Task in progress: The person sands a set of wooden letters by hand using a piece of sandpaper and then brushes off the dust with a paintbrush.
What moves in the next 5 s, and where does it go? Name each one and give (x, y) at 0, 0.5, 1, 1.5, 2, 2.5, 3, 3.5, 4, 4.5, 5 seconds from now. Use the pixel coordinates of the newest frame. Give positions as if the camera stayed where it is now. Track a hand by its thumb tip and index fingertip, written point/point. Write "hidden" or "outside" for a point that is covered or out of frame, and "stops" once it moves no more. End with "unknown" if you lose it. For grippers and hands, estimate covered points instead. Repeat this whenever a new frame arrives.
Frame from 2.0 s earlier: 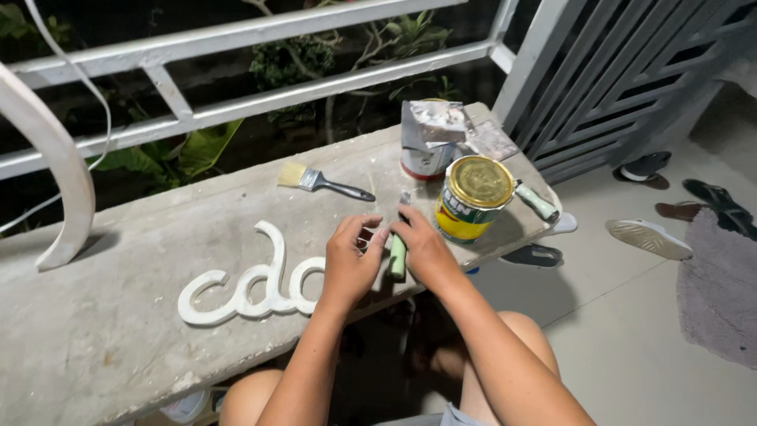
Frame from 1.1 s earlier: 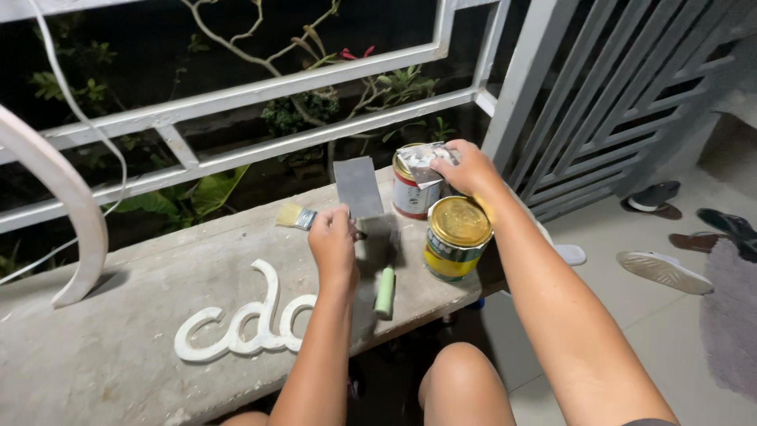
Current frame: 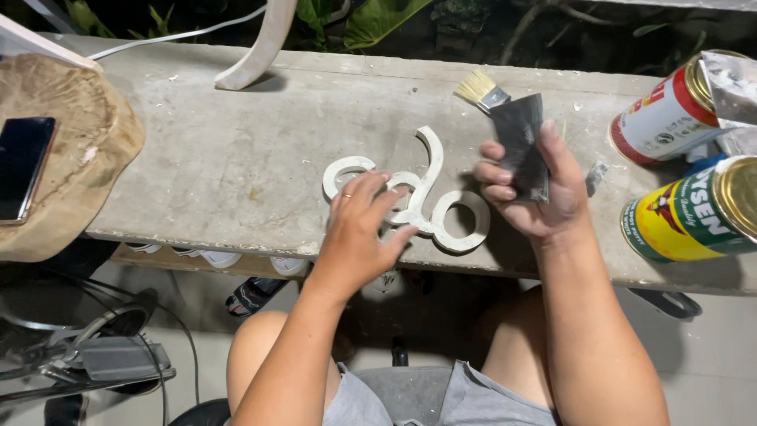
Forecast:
white wooden cdo letters: (408, 204) (388, 201) (328, 197) (322, 193) (322, 193) (324, 180) (313, 186) (348, 189) (361, 174) (371, 212) (376, 231)
dark gray folded sandpaper: (520, 147) (486, 171) (469, 169) (396, 167) (393, 210) (451, 178) (395, 197) (436, 177) (444, 145) (428, 161) (418, 162)
left hand: (413, 227)/(405, 191) (442, 257)/(424, 195) (388, 243)/(366, 184) (369, 186)/(374, 168) (376, 196)/(384, 182) (402, 222)/(380, 143) (391, 201)/(342, 119) (406, 216)/(374, 106) (423, 191)/(384, 85) (425, 200)/(369, 99) (413, 209)/(366, 118)
right hand: (554, 122)/(499, 135) (518, 131)/(464, 138) (469, 164)/(478, 149) (427, 182)/(436, 150) (425, 221)/(401, 200) (467, 177)/(453, 157) (410, 224)/(391, 167) (444, 208)/(434, 135) (452, 184)/(451, 105) (437, 190)/(428, 120) (432, 192)/(416, 130)

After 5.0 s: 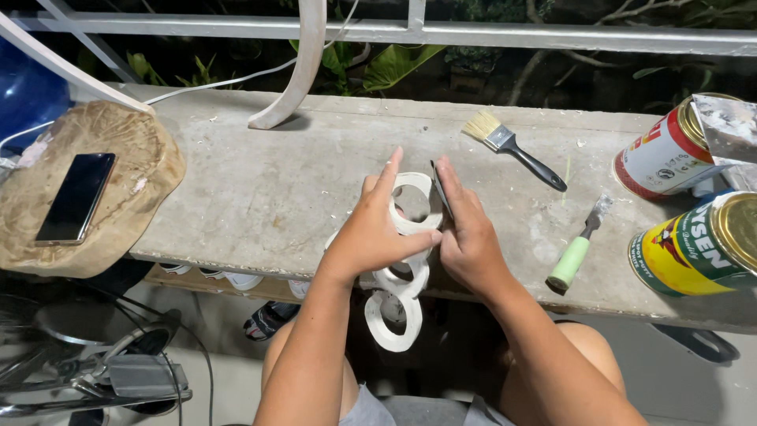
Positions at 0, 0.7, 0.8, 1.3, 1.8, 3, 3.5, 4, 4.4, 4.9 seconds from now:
white wooden cdo letters: (400, 258) (386, 249) (393, 257) (387, 261) (386, 264) (392, 278) (392, 277) (385, 272) (389, 275) (384, 270)
dark gray folded sandpaper: (441, 195) (415, 222) (423, 210) (422, 214) (425, 217) (436, 190) (436, 203) (423, 220) (438, 204) (483, 183)
left hand: (436, 239)/(395, 153) (412, 207)/(369, 135) (421, 229)/(388, 146) (418, 237)/(391, 147) (427, 233)/(400, 142) (433, 248)/(418, 149) (431, 249)/(407, 152) (431, 242)/(405, 146) (421, 241)/(401, 148) (408, 259)/(402, 153)
right hand: (455, 223)/(440, 166) (425, 237)/(414, 188) (438, 228)/(426, 178) (438, 231)/(421, 180) (442, 230)/(423, 183) (455, 213)/(434, 165) (459, 220)/(432, 171) (420, 238)/(420, 187) (442, 223)/(433, 171) (491, 209)/(478, 155)

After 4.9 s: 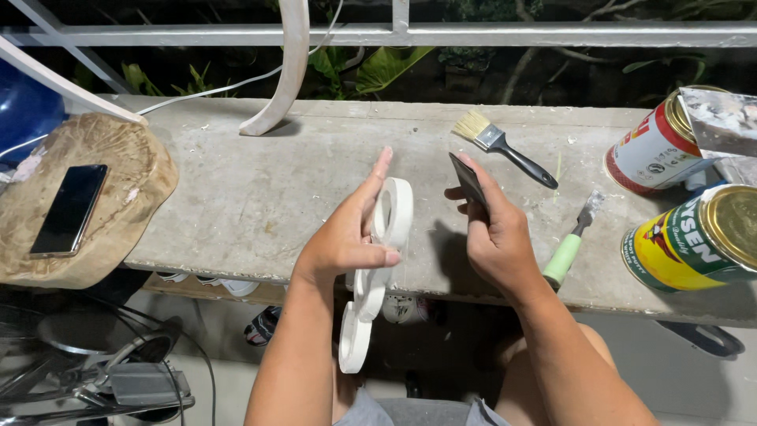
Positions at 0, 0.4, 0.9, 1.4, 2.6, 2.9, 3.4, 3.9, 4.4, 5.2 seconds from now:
white wooden cdo letters: (374, 272) (389, 273) (387, 245) (379, 228) (376, 221) (375, 225) (357, 212) (342, 194) (333, 204) (324, 203)
dark gray folded sandpaper: (468, 183) (436, 204) (428, 217) (428, 212) (459, 204) (459, 205) (463, 212) (402, 218) (400, 196) (402, 197)
left hand: (395, 261)/(389, 155) (425, 267)/(427, 174) (419, 263)/(411, 162) (403, 249)/(400, 157) (418, 258)/(420, 173) (376, 251)/(377, 255) (380, 202)/(395, 192) (359, 184)/(380, 173) (365, 195)/(375, 185) (355, 190)/(355, 182)
right hand: (478, 208)/(462, 156) (460, 213)/(429, 172) (455, 233)/(417, 186) (456, 228)/(428, 175) (442, 218)/(445, 189) (442, 224)/(443, 197) (479, 197)/(445, 193) (396, 253)/(395, 208) (409, 212)/(404, 167) (414, 200)/(398, 169)

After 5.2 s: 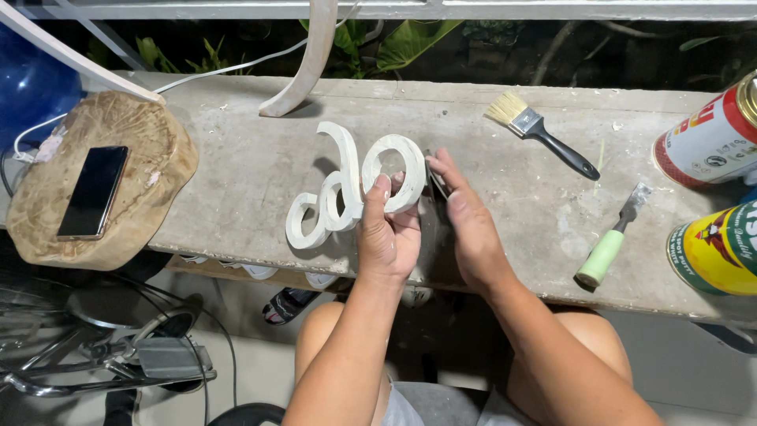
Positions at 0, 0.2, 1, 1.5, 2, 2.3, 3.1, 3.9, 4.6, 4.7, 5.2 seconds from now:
white wooden cdo letters: (351, 192) (357, 187) (370, 195) (378, 202) (372, 199) (371, 196) (370, 190) (376, 186) (378, 191) stops
dark gray folded sandpaper: (438, 189) (435, 214) (452, 215) (455, 212) (449, 217) (446, 219) (445, 230) (449, 214) (456, 212) (461, 201) (460, 212)
left hand: (384, 179)/(384, 170) (391, 179)/(390, 173) (408, 184)/(406, 173) (422, 184)/(435, 179) (413, 183)/(420, 174) (413, 185)/(414, 171) (400, 189)/(411, 186) (405, 188)/(421, 202) (412, 183)/(431, 197) (419, 186)/(433, 196) (418, 186)/(431, 197)
right hand: (451, 194)/(433, 159) (431, 203)/(433, 153) (455, 181)/(460, 175) (467, 167)/(470, 162) (458, 179)/(460, 176) (460, 170)/(462, 163) (444, 185)/(455, 173) (455, 181)/(459, 169) (458, 171)/(464, 158) (473, 161)/(479, 146) (468, 170)/(482, 156)

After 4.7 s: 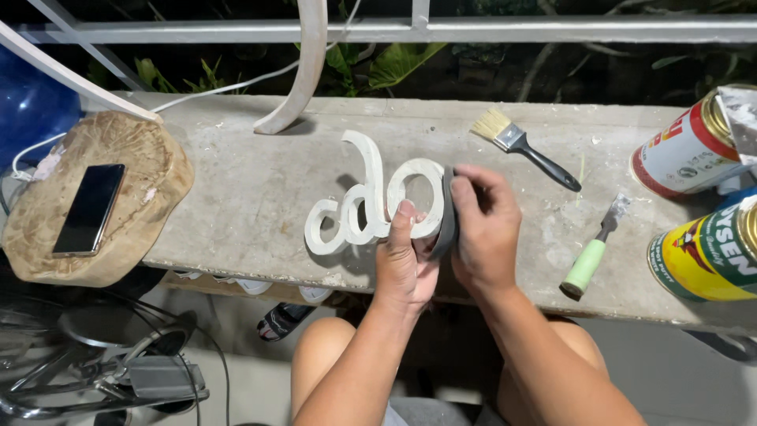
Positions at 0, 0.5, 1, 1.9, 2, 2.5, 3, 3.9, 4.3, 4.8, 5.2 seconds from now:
white wooden cdo letters: (374, 205) (373, 206) (369, 201) (366, 199) (371, 210) (292, 297) (189, 413) outside outside (162, 399) outside
dark gray folded sandpaper: (446, 215) (445, 226) (442, 243) (445, 240) (450, 230) (392, 326) (318, 398) outside outside outside outside
left hand: (407, 202)/(421, 211) (406, 202)/(419, 212) (406, 212)/(402, 200) (409, 220)/(398, 197) (419, 232)/(403, 210) (339, 288)/(343, 304) (219, 388)/(233, 397) (150, 424)/(192, 403) (167, 415)/(226, 407) (160, 403)/(206, 382) outside/(194, 403)
right hand: (456, 177)/(462, 163) (451, 185)/(465, 173) (449, 202)/(455, 199) (450, 195)/(451, 196) (462, 190)/(461, 188) (385, 290)/(390, 287) (297, 350)/(298, 344) (240, 391)/(250, 382) (218, 422)/(227, 418) outside outside

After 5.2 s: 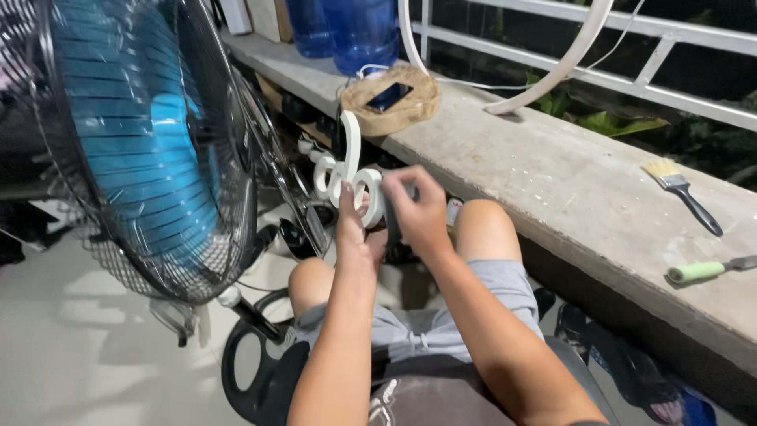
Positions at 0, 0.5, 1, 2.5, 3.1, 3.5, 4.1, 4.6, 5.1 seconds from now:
white wooden cdo letters: (348, 183) (344, 182) (340, 184) (364, 166) (362, 155) (376, 158) (370, 171) (364, 186) (375, 172)
dark gray folded sandpaper: (393, 213) (381, 209) (377, 200) (405, 208) (403, 209) (415, 205) (400, 217) (387, 236) (391, 217)
left hand: (346, 182)/(369, 192) (342, 181)/(366, 191) (336, 181)/(356, 198) (362, 165)/(379, 182) (364, 163)/(382, 181) (377, 168)/(390, 181) (366, 192)/(382, 195) (362, 192)/(370, 205) (372, 190)/(383, 198)
right hand: (384, 177)/(387, 178) (368, 183)/(373, 178) (374, 165)/(374, 165) (396, 174)/(398, 176) (395, 173)/(398, 174) (406, 172)/(409, 174) (393, 191)/(395, 192) (378, 209)/(379, 205) (387, 194)/(390, 193)

